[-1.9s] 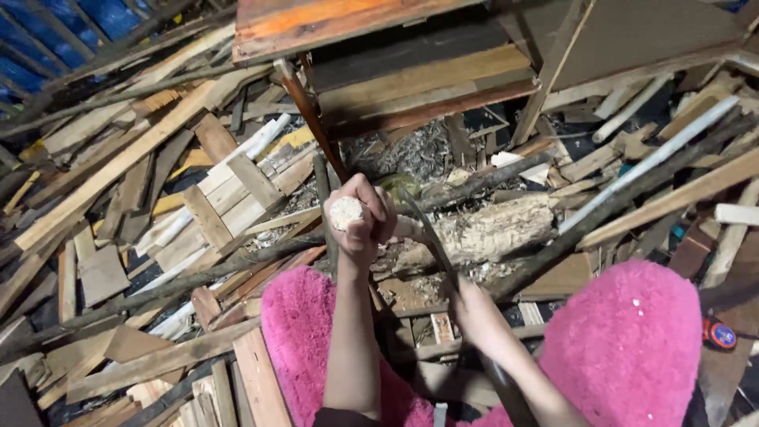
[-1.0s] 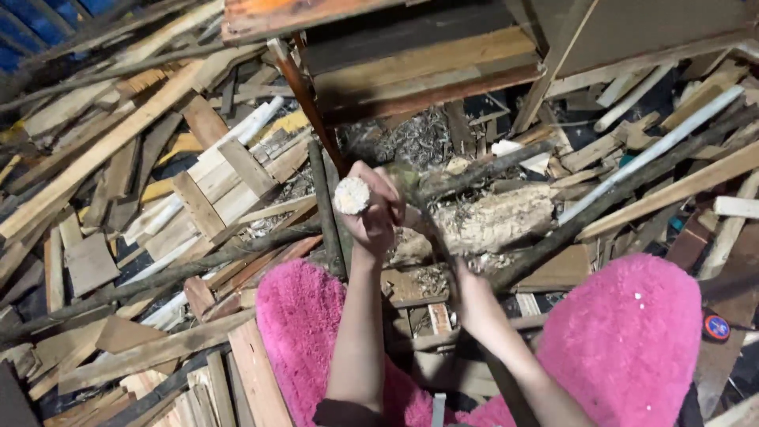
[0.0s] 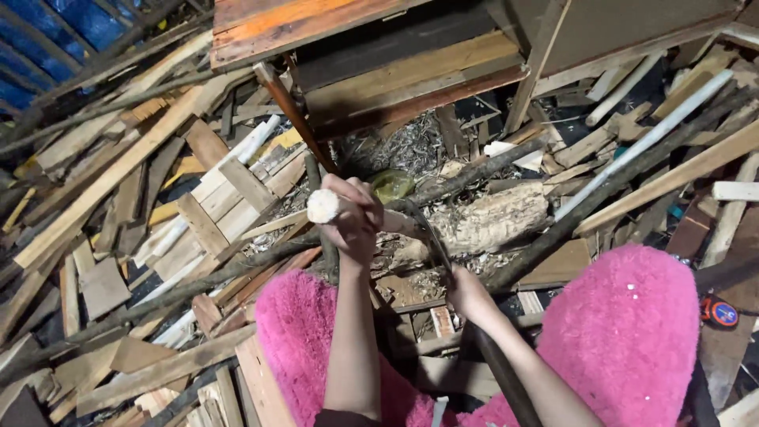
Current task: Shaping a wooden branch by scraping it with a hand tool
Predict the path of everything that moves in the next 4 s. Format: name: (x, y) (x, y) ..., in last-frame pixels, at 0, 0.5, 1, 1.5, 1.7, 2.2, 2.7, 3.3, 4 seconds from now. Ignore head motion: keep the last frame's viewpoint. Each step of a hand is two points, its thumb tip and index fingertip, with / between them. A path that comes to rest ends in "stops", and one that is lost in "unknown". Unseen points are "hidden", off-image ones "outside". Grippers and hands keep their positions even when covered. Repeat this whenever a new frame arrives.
peeled wooden branch: (372, 217) (361, 206) (366, 197) (362, 198) (362, 199) (352, 201) (344, 208) (354, 210) (353, 204)
left hand: (345, 209)/(368, 204) (367, 173)/(372, 196) (362, 166)/(376, 190) (361, 169)/(370, 188) (359, 167)/(369, 187) (336, 167)/(356, 194) (350, 185)/(355, 199) (348, 183)/(357, 201) (351, 173)/(366, 201)
right hand: (449, 288)/(445, 283) (427, 294)/(432, 297) (437, 302)/(443, 296) (433, 279)/(434, 296) (437, 275)/(435, 275) (438, 284)/(435, 279) (442, 266)/(437, 275) (441, 280)/(438, 284) (435, 276)/(431, 289)

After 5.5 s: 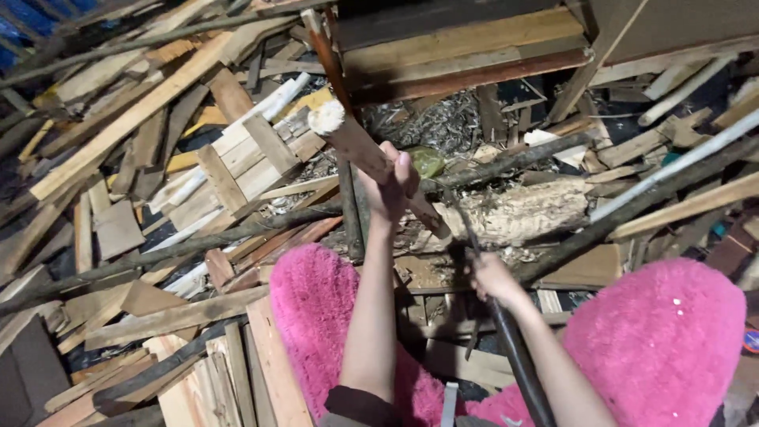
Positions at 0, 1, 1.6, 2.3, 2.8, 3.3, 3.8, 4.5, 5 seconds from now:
peeled wooden branch: (391, 178) (384, 185) (383, 188) (373, 186) (373, 187) (363, 183) (353, 184) (369, 183) (358, 184)
long-handled hooked knife: (495, 302) (480, 298) (483, 298) (482, 301) (483, 297) (487, 294) (482, 304) stops
left hand: (401, 149)/(405, 175) (375, 147)/(381, 157) (375, 150)/(380, 163) (353, 141)/(373, 158) (354, 141)/(370, 160) (332, 142)/(337, 150) (319, 141)/(328, 147) (342, 134)/(370, 165) (311, 128)/(330, 149)
right hand: (475, 261)/(467, 268) (475, 258)/(464, 283) (474, 265)/(472, 290) (466, 252)/(463, 278) (470, 254)/(465, 281) (470, 249)/(466, 278) (458, 253)/(457, 279) (461, 256)/(455, 281) (455, 255)/(451, 279)

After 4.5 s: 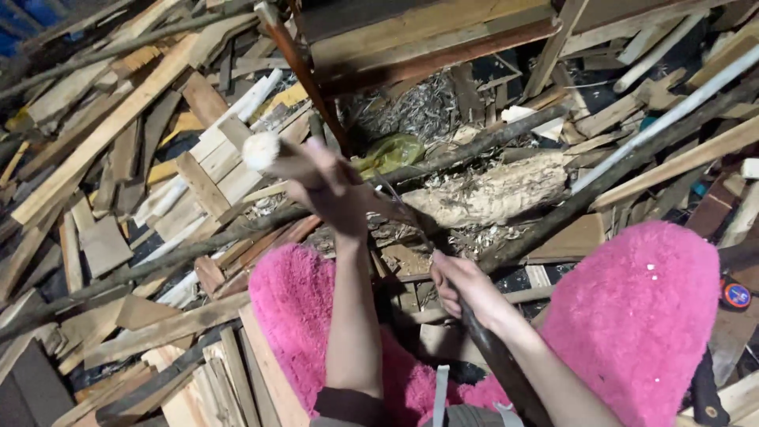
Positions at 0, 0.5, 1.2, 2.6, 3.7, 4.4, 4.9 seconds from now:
peeled wooden branch: (338, 184) (328, 185) (325, 179) (342, 175) (350, 178) (313, 179) (333, 177)
long-handled hooked knife: (465, 306) (463, 304) (466, 304) (462, 290) (463, 309) (457, 288) (464, 302)
left hand: (306, 136)/(338, 166) (274, 131)/(297, 151) (274, 131)/(291, 140) (330, 140)/(326, 140) (327, 138)/(352, 153) (299, 130)/(268, 131) (318, 127)/(318, 144)
right hand: (444, 251)/(439, 277) (437, 250)/(435, 275) (442, 248)/(441, 275) (442, 248)/(439, 279) (440, 278)/(442, 292) (432, 263)/(435, 246) (429, 267)/(430, 243)

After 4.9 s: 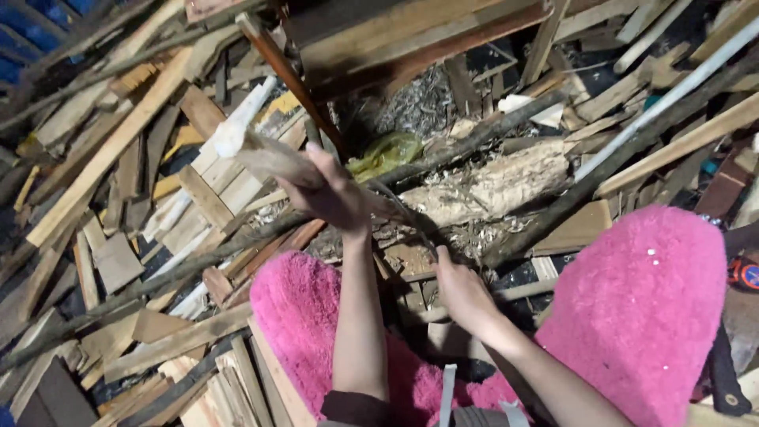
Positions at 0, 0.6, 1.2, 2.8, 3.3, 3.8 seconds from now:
peeled wooden branch: (328, 186) (329, 193) (340, 179) (338, 186) (459, 241) (449, 235)
long-handled hooked knife: (468, 304) (476, 300) (472, 291) (482, 299) (512, 299) (521, 311)
left hand: (310, 138)/(312, 155) (306, 143)/(305, 154) (323, 133)/(323, 144) (319, 148)/(342, 172) (493, 286)/(500, 256) (488, 272)/(490, 260)
right hand: (432, 271)/(432, 245) (447, 267)/(450, 252) (442, 257)/(445, 241) (453, 262)/(448, 258) (481, 228)/(478, 239) (488, 237)/(486, 241)

